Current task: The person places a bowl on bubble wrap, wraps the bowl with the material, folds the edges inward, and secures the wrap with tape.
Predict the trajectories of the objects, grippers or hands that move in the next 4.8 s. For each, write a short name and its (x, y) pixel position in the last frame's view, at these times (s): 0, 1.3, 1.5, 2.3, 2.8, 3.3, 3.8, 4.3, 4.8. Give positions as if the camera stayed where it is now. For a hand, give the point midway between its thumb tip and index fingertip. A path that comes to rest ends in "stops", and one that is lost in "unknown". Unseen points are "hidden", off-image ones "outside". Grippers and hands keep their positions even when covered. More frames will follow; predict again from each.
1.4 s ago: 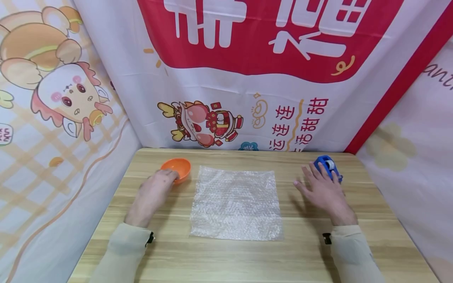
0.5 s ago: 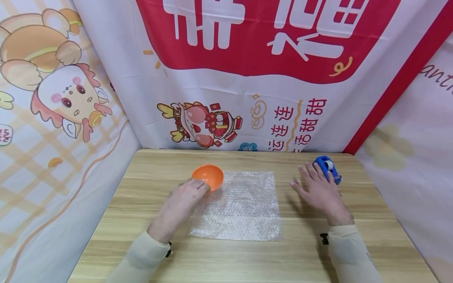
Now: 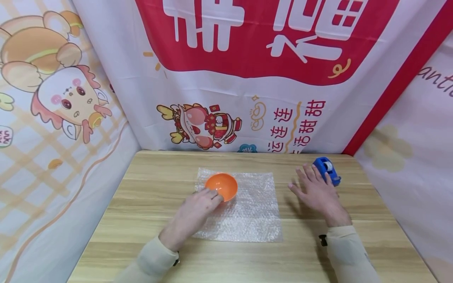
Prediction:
orange bowl: (221, 187) (241, 195) stops
left hand: (216, 204) (234, 210) (234, 210) (235, 194) (235, 194) (236, 195) (236, 196) (236, 196) (234, 190)
right hand: (289, 177) (287, 178) (286, 179) (271, 214) (274, 218) (268, 211) (262, 198) (252, 192) (250, 191)

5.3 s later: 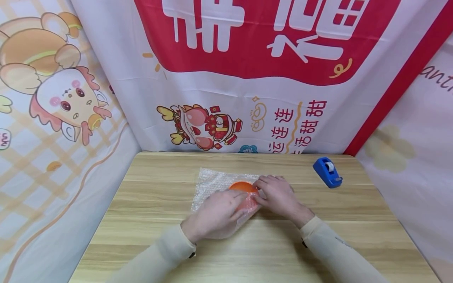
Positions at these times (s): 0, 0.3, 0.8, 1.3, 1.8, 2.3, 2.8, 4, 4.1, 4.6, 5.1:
left hand: (245, 202) (249, 212) (246, 212) (247, 210) (245, 210) (244, 209) (245, 209) (241, 210) (242, 208) stops
right hand: (249, 192) (249, 192) (261, 183) (268, 176) (269, 180) (267, 180) (268, 180) (255, 180) (254, 181) (250, 193) (250, 200)

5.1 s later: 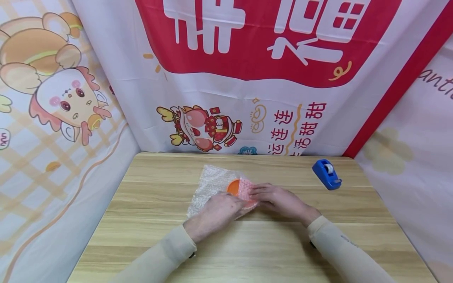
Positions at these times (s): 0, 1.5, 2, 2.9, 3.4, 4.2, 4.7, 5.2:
left hand: (244, 207) (199, 167) (202, 168) (206, 172) (211, 165) (227, 171) (234, 179) (229, 187)

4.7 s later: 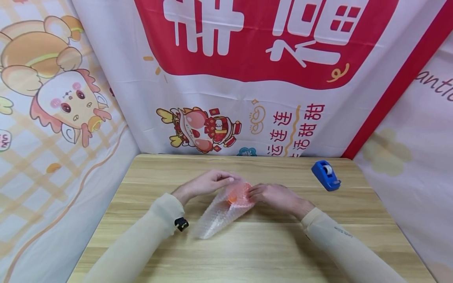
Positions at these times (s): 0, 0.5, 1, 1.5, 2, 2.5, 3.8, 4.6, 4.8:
clear bubble wrap sheet: (228, 204) (230, 204) (230, 203) (233, 203) (233, 203) (233, 203) (236, 210) stops
left hand: (233, 180) (229, 188) (234, 190) (235, 195) (235, 197) (234, 198) (232, 201) stops
right hand: (248, 198) (248, 200) (248, 198) (244, 175) (228, 175) (236, 172) (249, 191) (245, 184) (249, 185)

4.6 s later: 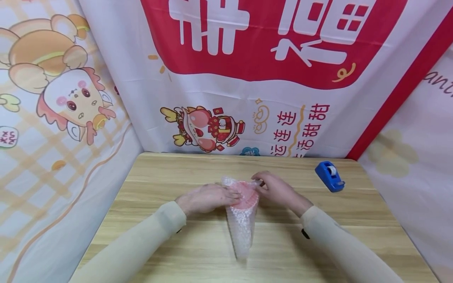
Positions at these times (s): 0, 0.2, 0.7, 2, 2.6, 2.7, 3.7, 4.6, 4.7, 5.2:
clear bubble wrap sheet: (241, 210) (242, 209) (239, 206) (238, 204) (237, 200) (237, 199) (241, 198) stops
right hand: (248, 184) (253, 184) (247, 211) (237, 238) (241, 229) (242, 226) (242, 199) (241, 193) stops

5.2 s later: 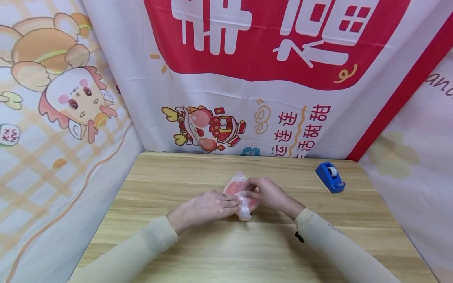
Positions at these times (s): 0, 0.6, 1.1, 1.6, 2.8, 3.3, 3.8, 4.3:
orange bowl: (241, 195) (241, 193) (242, 194) (238, 193) (232, 190) stops
clear bubble wrap sheet: (241, 197) (241, 194) (242, 195) (239, 194) (233, 190) stops
left hand: (229, 209) (229, 205) (232, 205) (229, 204) (222, 203) stops
right hand: (242, 193) (248, 197) (248, 192) (247, 189) (318, 171) (335, 180) (336, 184) (335, 185)

